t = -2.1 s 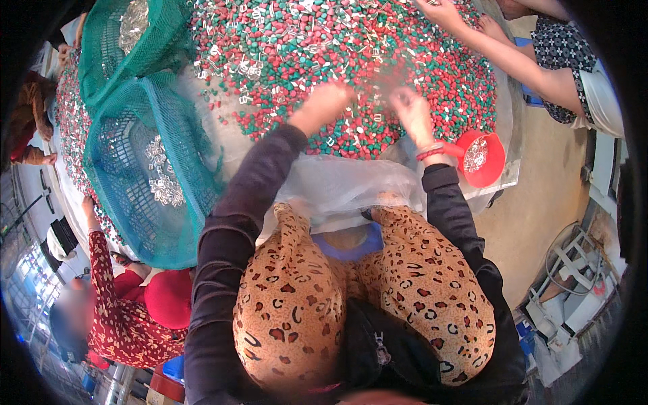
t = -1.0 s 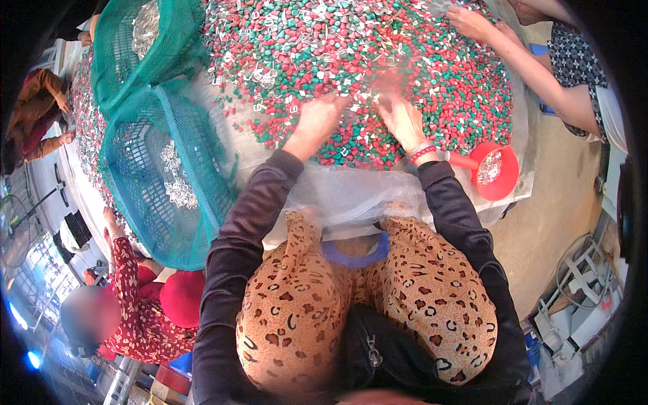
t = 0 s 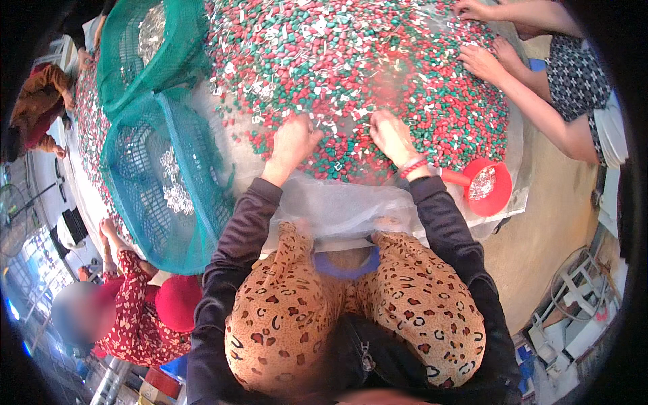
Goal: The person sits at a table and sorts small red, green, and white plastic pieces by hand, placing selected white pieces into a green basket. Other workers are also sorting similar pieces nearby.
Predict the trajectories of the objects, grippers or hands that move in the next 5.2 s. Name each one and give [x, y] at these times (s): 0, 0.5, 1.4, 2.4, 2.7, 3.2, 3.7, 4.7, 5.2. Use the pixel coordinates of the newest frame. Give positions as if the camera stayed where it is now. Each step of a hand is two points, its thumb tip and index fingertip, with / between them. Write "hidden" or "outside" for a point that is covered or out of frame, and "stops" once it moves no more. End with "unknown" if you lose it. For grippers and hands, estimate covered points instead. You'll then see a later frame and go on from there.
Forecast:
first bunch of small silvery-white pieces: hidden [403, 120] hidden [423, 137] [397, 141] hidden hidden hidden hidden
left hand: [318, 134]/[306, 128] [305, 132]/[302, 144] [360, 154]/[360, 129] [312, 147]/[318, 133] [292, 121]/[296, 109] [300, 129]/[294, 121] [293, 120]/[299, 115] [286, 115]/[288, 111] [272, 106]/[273, 105]
right hand: [377, 125]/[377, 120] [406, 104]/[406, 120] [361, 120]/[345, 118] [422, 107]/[407, 111] [387, 112]/[381, 120] [334, 138]/[326, 126] [379, 127]/[374, 115] [380, 136]/[375, 120] [355, 96]/[361, 89]

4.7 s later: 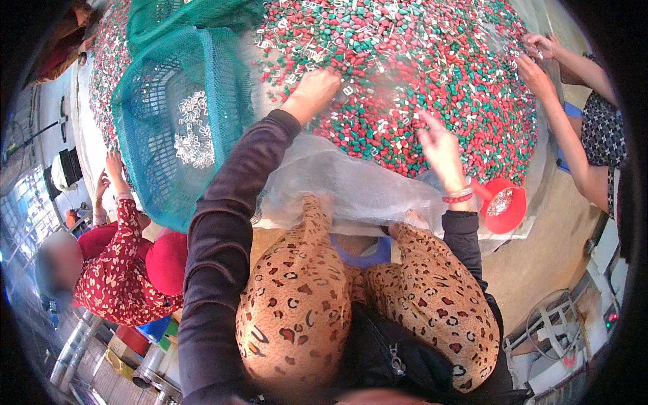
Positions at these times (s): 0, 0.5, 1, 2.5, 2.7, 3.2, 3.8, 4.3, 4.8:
first bunch of small silvery-white pieces: hidden hidden [449, 123] [351, 26] outside hidden hidden hidden hidden
left hand: [329, 85]/[331, 83] [324, 72]/[325, 71] [328, 110]/[326, 104] [320, 118]/[325, 103] [314, 125]/[318, 112] [321, 109]/[309, 82] [346, 91]/[339, 57] [367, 116]/[369, 100] [335, 84]/[339, 75]
right hand: [423, 131]/[420, 114] [405, 86]/[411, 81] [449, 94]/[447, 111] outside/[340, 20] unknown

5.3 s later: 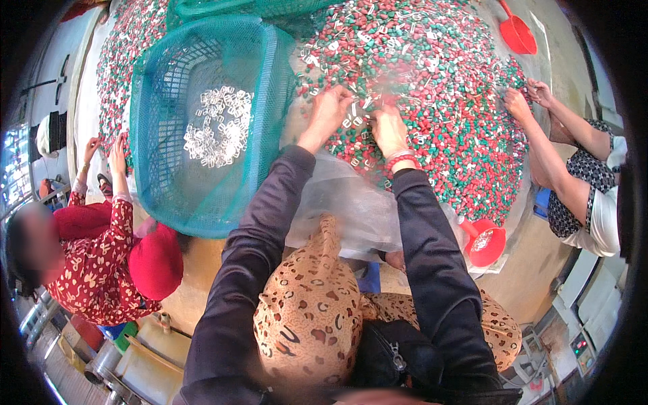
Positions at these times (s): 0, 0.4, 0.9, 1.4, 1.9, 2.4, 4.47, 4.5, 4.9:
second bunch of small silvery-white pieces: hidden hidden [433, 161] [439, 165] [455, 172] [470, 180] [457, 179] [456, 180] hidden
left hand: [352, 100]/[350, 97] [341, 87]/[345, 93] [358, 106]/[353, 109] [377, 115]/[372, 113] [363, 108]/[368, 112] [396, 155]/[394, 161] [377, 131]/[369, 132] [379, 138]/[369, 136] [357, 131]/[349, 130]
right hand: [376, 123]/[377, 118] [407, 125]/[406, 121] [442, 150]/[434, 140] [447, 145]/[437, 149] [376, 148]/[379, 142] [483, 174]/[476, 168] [466, 168]/[457, 176] [467, 164]/[457, 175] [381, 127]/[378, 123]

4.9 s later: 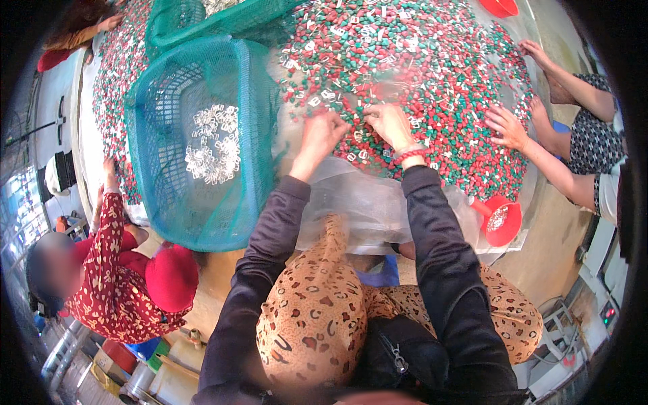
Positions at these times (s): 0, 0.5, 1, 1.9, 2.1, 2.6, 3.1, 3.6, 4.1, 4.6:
second bunch of small silvery-white pieces: hidden hidden hidden [424, 133] [434, 137] [460, 149] [449, 141] stops
left hand: [348, 126]/[341, 127] [352, 111]/[353, 110] [355, 119]/[353, 114] [356, 105]/[361, 104] [378, 110]/[377, 107] [359, 108]/[357, 113] [400, 124]/[397, 124] [358, 104]/[355, 96] [362, 111]/[358, 108] [388, 109]/[387, 114]
right hand: [372, 118]/[369, 115] [377, 115]/[385, 115] [381, 119]/[378, 114] [429, 118]/[424, 123] [397, 107]/[399, 108] [467, 144]/[463, 145] [456, 117]/[450, 131] [400, 99]/[397, 96] [395, 126]/[395, 123] [462, 118]/[454, 145]

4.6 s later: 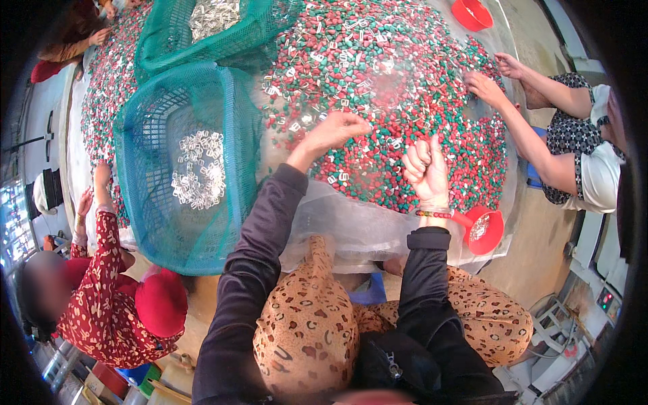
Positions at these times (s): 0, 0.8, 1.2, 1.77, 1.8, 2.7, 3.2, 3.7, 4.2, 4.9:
second bunch of small silvery-white pieces: [427, 162] [402, 169] [405, 173] [403, 168] [404, 167] [411, 154] [416, 146] [420, 155] [425, 165] hidden
left hand: [367, 132]/[366, 137] [364, 167]/[360, 164] [344, 130]/[340, 128] [350, 140]/[350, 134] [350, 141]/[350, 135] [324, 111]/[333, 111] [339, 122]/[331, 122] [329, 137]/[321, 134] [340, 125]/[339, 123] [356, 136]/[360, 130]
right hand: [437, 136]/[430, 163] [402, 149]/[393, 146] [404, 152]/[394, 147] [408, 149]/[404, 143] [408, 149]/[404, 143] [378, 138]/[378, 144] [418, 127]/[410, 132] [371, 129]/[373, 130] [430, 141]/[426, 158] [364, 146]/[368, 143]

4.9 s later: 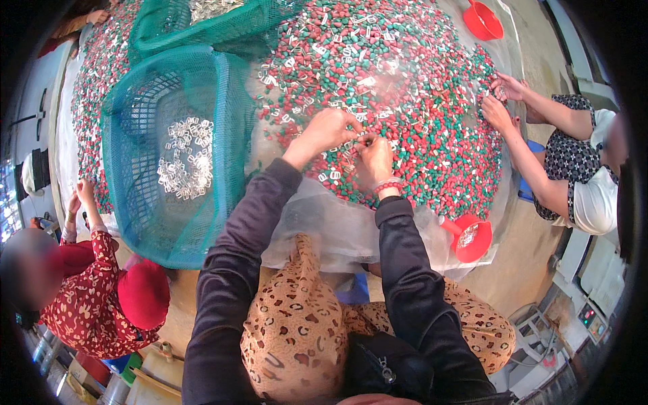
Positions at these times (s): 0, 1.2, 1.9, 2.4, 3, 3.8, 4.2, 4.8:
second bunch of small silvery-white pieces: hidden hidden hidden [442, 182] [394, 174] hidden hidden [412, 169]
third bunch of small silvery-white pieces: hidden [321, 137] hidden hidden hidden [324, 147] [281, 144] hidden
left hand: [352, 134]/[357, 128] [325, 119]/[317, 141] [346, 163]/[345, 159] [316, 130]/[316, 122] [312, 142]/[311, 134] [325, 151]/[328, 146] [285, 126]/[285, 138] [289, 89]/[279, 88]
right hand: [358, 145]/[362, 141] [385, 132]/[383, 133] [372, 136]/[375, 136] [450, 175]/[444, 178] [400, 157]/[400, 164] [370, 120]/[371, 115] [364, 128]/[363, 128] [416, 162]/[409, 167]

